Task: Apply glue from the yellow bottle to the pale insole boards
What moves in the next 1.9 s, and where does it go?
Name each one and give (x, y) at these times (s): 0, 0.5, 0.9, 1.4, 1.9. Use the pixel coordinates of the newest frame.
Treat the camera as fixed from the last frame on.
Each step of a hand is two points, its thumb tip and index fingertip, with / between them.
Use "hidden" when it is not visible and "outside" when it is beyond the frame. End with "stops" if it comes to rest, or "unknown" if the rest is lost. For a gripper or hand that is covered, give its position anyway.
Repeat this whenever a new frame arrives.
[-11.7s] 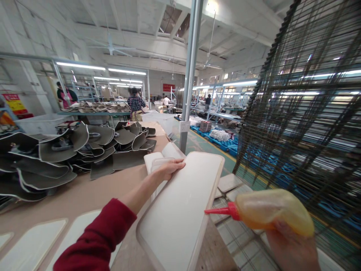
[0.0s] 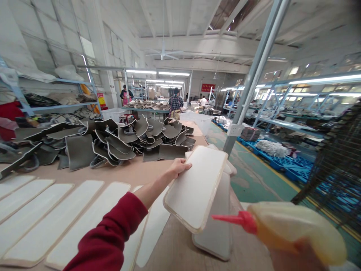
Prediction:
yellow glue bottle with red nozzle: (290, 230) (291, 192) (349, 205) outside outside
pale rounded rectangular insole board: (196, 186) (214, 196) (238, 195) (264, 205) (286, 215)
left hand: (196, 167)/(193, 166) (212, 173)/(217, 168) (231, 176)/(244, 171) (258, 185)/(273, 180) (289, 197)/(288, 188)
right hand: (289, 231)/(285, 216) (289, 197)/(308, 192) (350, 211)/outside outside outside

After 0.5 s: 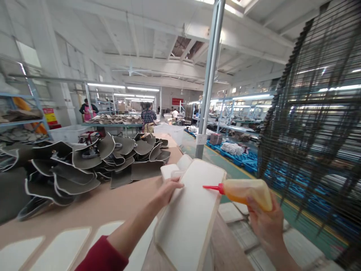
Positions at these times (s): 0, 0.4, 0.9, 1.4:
yellow glue bottle with red nozzle: (245, 192) (279, 193) (314, 215) (333, 269)
pale rounded rectangular insole board: (189, 215) (209, 207) (230, 210) (248, 214)
left hand: (185, 189)/(189, 182) (201, 188)/(210, 180) (223, 192)/(233, 183) (246, 196)/(245, 187)
right hand: (244, 197)/(255, 188) (280, 198)/(294, 194) (311, 220)/(333, 218) outside

